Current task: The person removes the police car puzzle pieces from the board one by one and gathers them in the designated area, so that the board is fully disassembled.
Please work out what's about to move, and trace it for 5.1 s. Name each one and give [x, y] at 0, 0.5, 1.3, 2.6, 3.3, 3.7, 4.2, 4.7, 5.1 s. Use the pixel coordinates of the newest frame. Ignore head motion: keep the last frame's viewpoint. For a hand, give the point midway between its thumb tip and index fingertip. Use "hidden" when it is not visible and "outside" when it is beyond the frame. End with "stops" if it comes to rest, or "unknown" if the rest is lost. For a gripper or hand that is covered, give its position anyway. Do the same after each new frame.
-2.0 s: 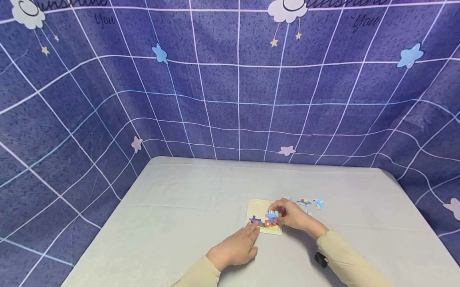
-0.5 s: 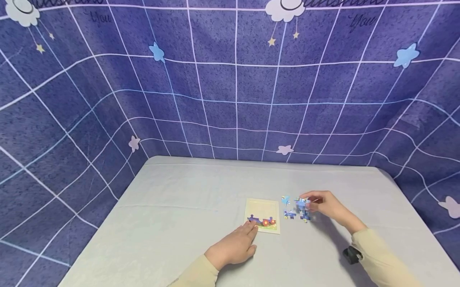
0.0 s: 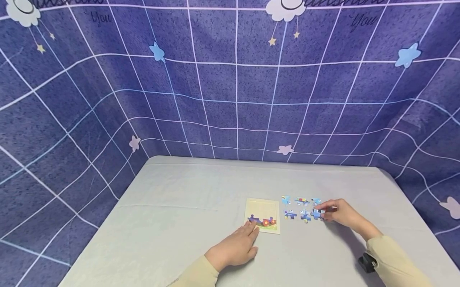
purple and yellow corner puzzle piece: [252, 220] [252, 220] [252, 220] [253, 220] [253, 218] [269, 210] [289, 220] [292, 228] [291, 229]
right hand: [314, 213] [315, 214] [270, 203] [249, 216] [251, 213] [267, 205] [287, 217] [288, 223] [286, 223]

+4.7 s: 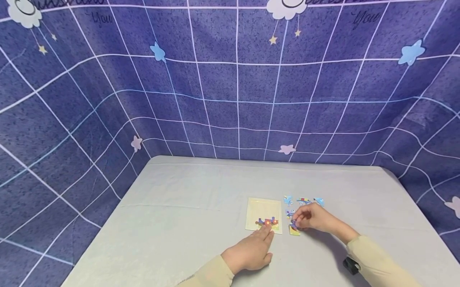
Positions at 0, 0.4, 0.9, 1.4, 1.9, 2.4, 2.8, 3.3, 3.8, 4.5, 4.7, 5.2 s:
purple, red and green edge puzzle piece: [263, 222] [263, 222] [263, 222] [263, 222] [263, 222] [267, 215] [290, 214] [312, 228] [312, 230] [311, 230] [311, 229] hidden
right hand: [290, 223] [288, 223] [271, 213] [260, 218] [258, 219] [264, 211] [286, 210] [308, 224] [307, 227] [304, 228] [302, 225] [277, 216]

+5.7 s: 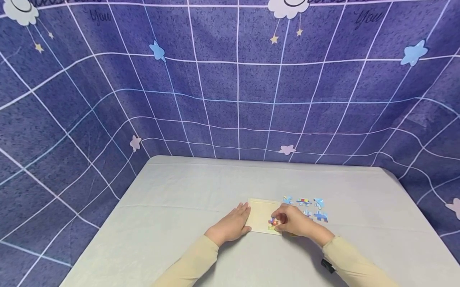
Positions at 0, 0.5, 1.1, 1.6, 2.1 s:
red and green corner puzzle piece: [274, 224] [274, 224] [275, 223] [314, 218] hidden
right hand: [268, 223] [270, 224] [274, 220] [309, 213] unknown

